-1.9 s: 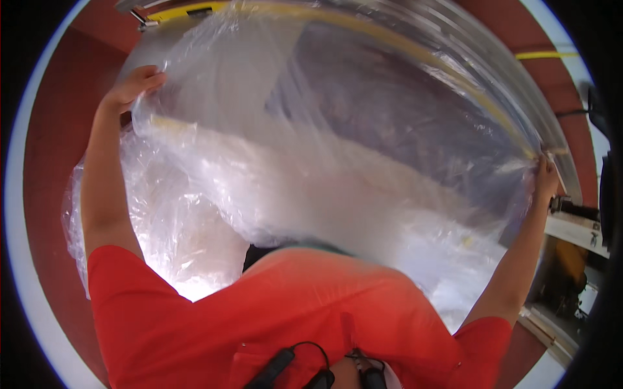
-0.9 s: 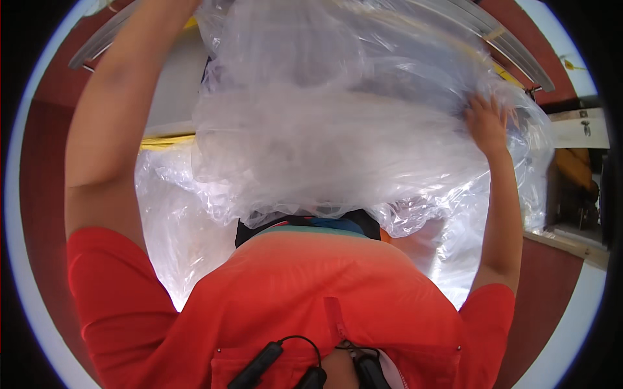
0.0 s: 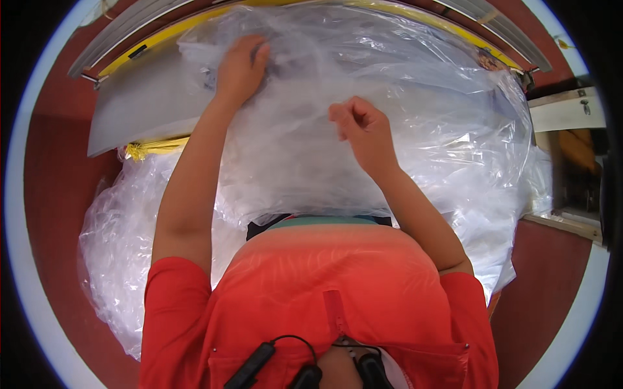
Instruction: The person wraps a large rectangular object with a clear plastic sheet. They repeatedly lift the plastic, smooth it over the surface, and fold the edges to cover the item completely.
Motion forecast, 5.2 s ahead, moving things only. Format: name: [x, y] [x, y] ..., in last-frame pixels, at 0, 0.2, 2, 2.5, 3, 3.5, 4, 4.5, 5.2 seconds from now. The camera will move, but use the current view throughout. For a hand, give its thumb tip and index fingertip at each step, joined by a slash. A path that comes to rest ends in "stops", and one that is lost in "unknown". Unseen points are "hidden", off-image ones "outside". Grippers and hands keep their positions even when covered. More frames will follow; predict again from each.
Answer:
clear plastic sheet: [355, 126] [357, 137] [396, 158] [370, 140] [280, 123] [261, 151] [204, 117] [337, 138] [353, 112]
left hand: [264, 51]/[263, 37] [315, 69]/[341, 60] [139, 66]/[134, 68] [120, 99]/[119, 100] [121, 89]/[116, 94] [118, 91]/[121, 97] [128, 80]/[126, 87] [124, 87]/[120, 91] [114, 101]/[110, 105]

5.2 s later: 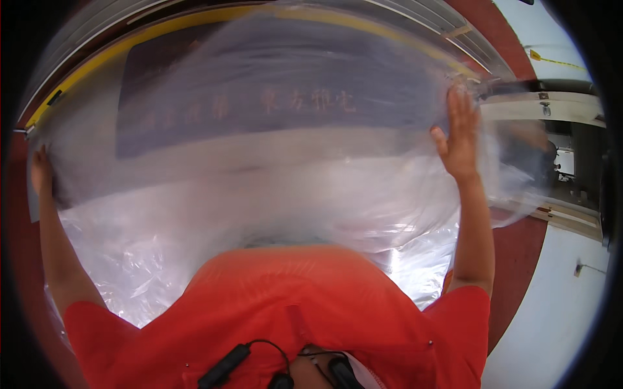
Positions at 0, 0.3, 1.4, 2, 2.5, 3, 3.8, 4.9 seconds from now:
clear plastic sheet: [282, 156] [268, 168] [261, 142] [257, 113] [252, 121] [266, 141] [268, 211] [194, 188]
left hand: [43, 148]/[41, 151] [41, 154]/[39, 155] [33, 135]/[34, 134] [44, 101]/[49, 108] [39, 101]/[43, 102] [79, 82]/[82, 75] [33, 217]/[28, 219] [49, 130]/[46, 132]
right hand: [454, 131]/[474, 106] [412, 115]/[429, 91] [431, 71]/[431, 77] [439, 48]/[436, 53] [420, 43]/[418, 46] [347, 47]/[346, 50] [349, 169]/[343, 158] [437, 68]/[440, 53]

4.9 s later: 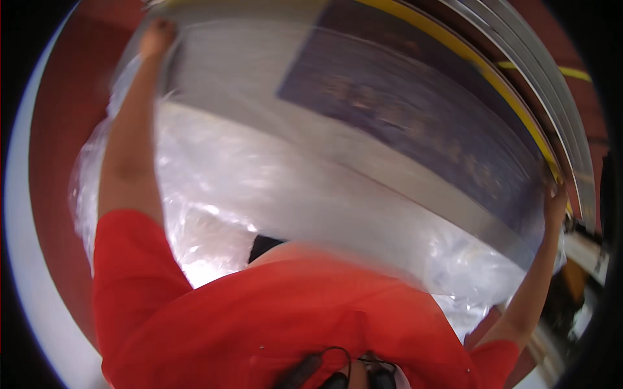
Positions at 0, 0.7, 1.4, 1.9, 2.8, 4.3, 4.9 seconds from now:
clear plastic sheet: [326, 170] [278, 168] [405, 223] [419, 194] [416, 184] [395, 141] [428, 197]
left hand: [174, 19]/[168, 20] [170, 22]/[165, 24] [161, 23]/[155, 24] [153, 30]/[147, 34] [112, 40]/[118, 35] [145, 2]/[144, 5] [514, 129]/[503, 118]
right hand: [550, 184]/[557, 173] [498, 328]/[465, 334] [541, 308]/[539, 297] [540, 245]/[555, 238] [549, 186]/[548, 187] [541, 150]/[538, 148] [516, 140]/[515, 141]

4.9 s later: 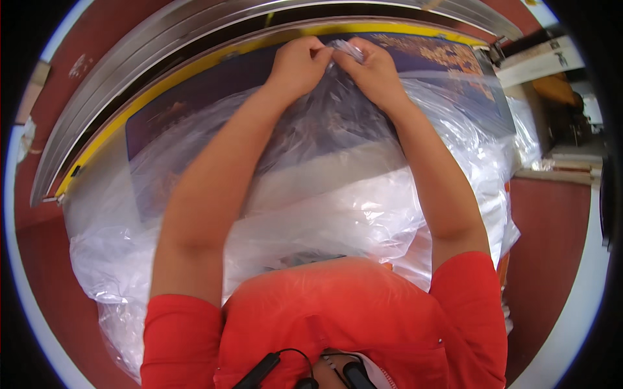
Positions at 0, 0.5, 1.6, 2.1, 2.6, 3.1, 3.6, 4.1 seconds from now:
clear plastic sheet: [302, 185] [294, 222] [235, 222] [208, 231] [258, 210] [297, 199] [309, 185] [309, 186]
left hand: [325, 54]/[314, 55] [87, 268]/[88, 270] [86, 187]/[82, 186] [84, 184]/[82, 188] [83, 188]/[81, 189] [83, 187]/[82, 190] [83, 189]/[82, 193] [80, 206]/[79, 210]
right hand: [338, 60]/[342, 60] [319, 181]/[318, 171] [448, 57]/[447, 44] [154, 310]/[162, 293] [506, 181]/[486, 158] [507, 157]/[481, 153] [486, 194]/[487, 192] [439, 87]/[459, 72]

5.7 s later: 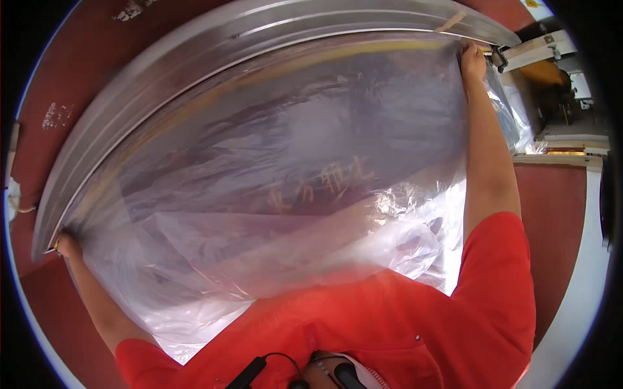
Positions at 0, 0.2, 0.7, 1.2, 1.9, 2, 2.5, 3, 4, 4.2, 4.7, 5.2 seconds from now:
clear plastic sheet: [282, 175] [282, 176] [283, 192] [332, 277] [404, 227] [406, 227] [318, 228] [355, 242] [259, 257] [242, 271] [218, 262] [206, 317]
left hand: [65, 235]/[62, 232] [65, 241]/[61, 238] [51, 241]/[56, 237] [77, 264]/[74, 259] [423, 107]/[402, 107] [423, 109]/[408, 104] [97, 303]/[92, 292] [76, 260]/[74, 256] [85, 266]/[75, 262] [87, 269]/[77, 264] [80, 262]/[80, 258] [79, 264]/[81, 261]
right hand: [472, 43]/[471, 48] [472, 44]/[468, 47] [443, 28]/[442, 26] [330, 240]/[326, 186] [377, 232]/[393, 198] [379, 233]/[393, 199] [283, 215]/[283, 184] [587, 134]/[587, 127] [454, 98]/[449, 74] [415, 80]/[422, 52] [131, 319]/[119, 293] [451, 285]/[441, 270]

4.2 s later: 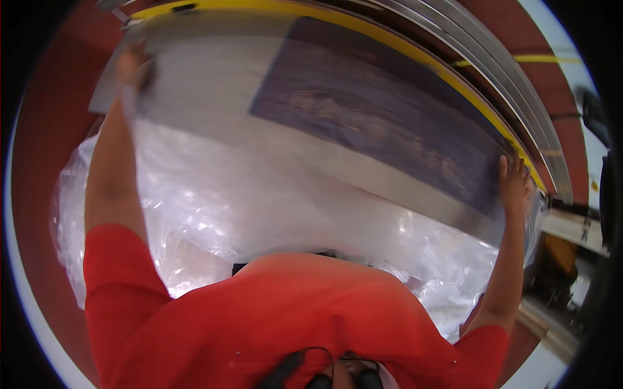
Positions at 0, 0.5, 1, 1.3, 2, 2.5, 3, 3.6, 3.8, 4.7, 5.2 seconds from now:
clear plastic sheet: [316, 175] [264, 161] [279, 174] [355, 210] [395, 199] [359, 192] [365, 179] [367, 149] [369, 141] [364, 140] [387, 181]
left hand: [141, 57]/[137, 45] [145, 43]/[146, 43] [142, 44]/[143, 46] [147, 39]/[144, 40] [142, 47]/[140, 44] [139, 48]/[133, 49] [94, 71]/[101, 62] [172, 2]/[166, 9] outside/[178, 6] outside/[178, 1] [378, 39]/[370, 35]
right hand: [504, 166]/[517, 156] [210, 94]/[215, 71] [516, 248]/[507, 244] [525, 279]/[521, 275] [567, 273]/[584, 266] [481, 182]/[500, 164] [495, 149]/[500, 144] [523, 151]/[520, 157] [522, 141]/[518, 149] [515, 137]/[511, 143] [472, 132]/[469, 138]

